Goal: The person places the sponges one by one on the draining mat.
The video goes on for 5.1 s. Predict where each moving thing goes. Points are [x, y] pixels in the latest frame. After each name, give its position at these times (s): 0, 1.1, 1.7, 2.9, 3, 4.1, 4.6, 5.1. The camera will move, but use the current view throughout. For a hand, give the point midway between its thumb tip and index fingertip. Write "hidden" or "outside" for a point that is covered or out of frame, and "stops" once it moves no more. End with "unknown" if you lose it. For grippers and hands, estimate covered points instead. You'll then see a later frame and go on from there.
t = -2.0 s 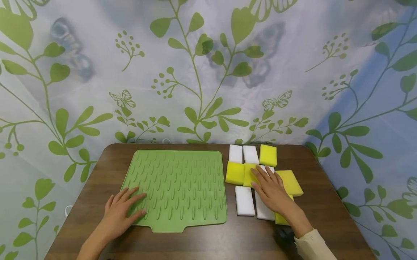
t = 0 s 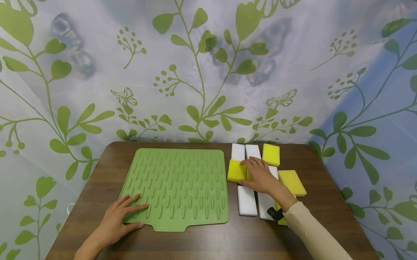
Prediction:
yellow sponge: [237, 171] [225, 166] [208, 164] [176, 163] [174, 162] [149, 159] [142, 157] [141, 157]
right hand: [244, 174] [231, 167] [214, 165] [181, 163] [179, 163] [154, 160] [147, 158] [146, 157]

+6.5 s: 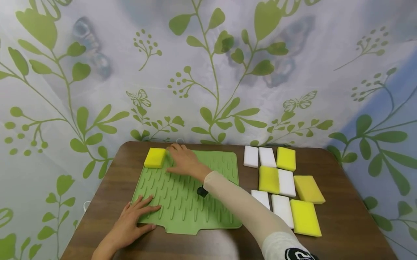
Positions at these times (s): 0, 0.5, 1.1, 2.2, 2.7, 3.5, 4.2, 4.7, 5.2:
white sponge: [251, 157] [251, 157] [251, 157] [251, 155] [252, 155] [250, 154] [238, 154] [228, 156] [215, 156]
right hand: [168, 160] [187, 159] [216, 157] [252, 155] [255, 156] [252, 155] [241, 155] [230, 157] [218, 157]

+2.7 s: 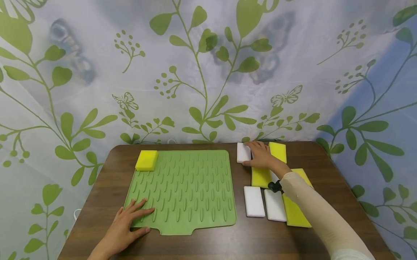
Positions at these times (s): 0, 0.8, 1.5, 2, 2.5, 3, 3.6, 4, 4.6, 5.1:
white sponge: [244, 152] [241, 151] [229, 152] [219, 155] [207, 155] [196, 156] [182, 158] [173, 160] [166, 162] [164, 163]
right hand: [246, 153] [244, 152] [232, 152] [222, 155] [209, 156] [198, 157] [184, 158] [175, 160] [168, 163] [166, 163]

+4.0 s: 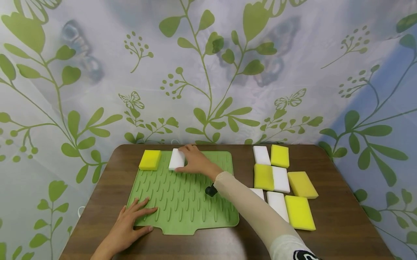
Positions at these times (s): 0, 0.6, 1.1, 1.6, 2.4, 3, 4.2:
white sponge: [177, 160] [170, 162] stops
right hand: [179, 160] [171, 163] [169, 163] [169, 164] [175, 166] [195, 164] [262, 155]

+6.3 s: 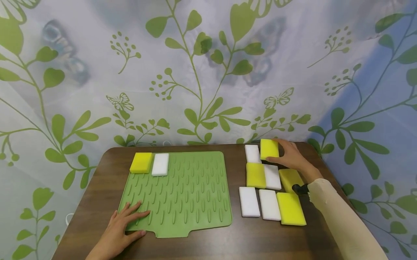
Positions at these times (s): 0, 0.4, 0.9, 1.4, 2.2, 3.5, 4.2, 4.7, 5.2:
yellow sponge: [270, 149] [263, 149] [252, 151] [242, 153] [218, 156] [184, 162] [180, 162] stops
right hand: [273, 149] [267, 150] [257, 150] [245, 152] [222, 155] [186, 162] [182, 163] [188, 163] [204, 159]

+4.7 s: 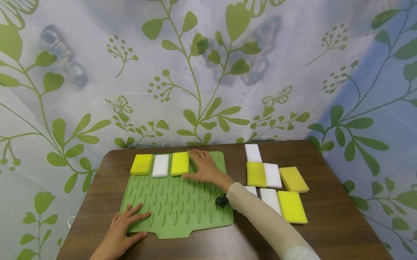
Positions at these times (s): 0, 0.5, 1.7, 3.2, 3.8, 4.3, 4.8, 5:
white sponge: [253, 152] [253, 152] [255, 148] [256, 150] [249, 150] [235, 153] [220, 155] [216, 156]
right hand: [188, 164] [204, 159] [252, 144] [263, 150] [256, 150] [243, 153] [228, 156] [223, 157]

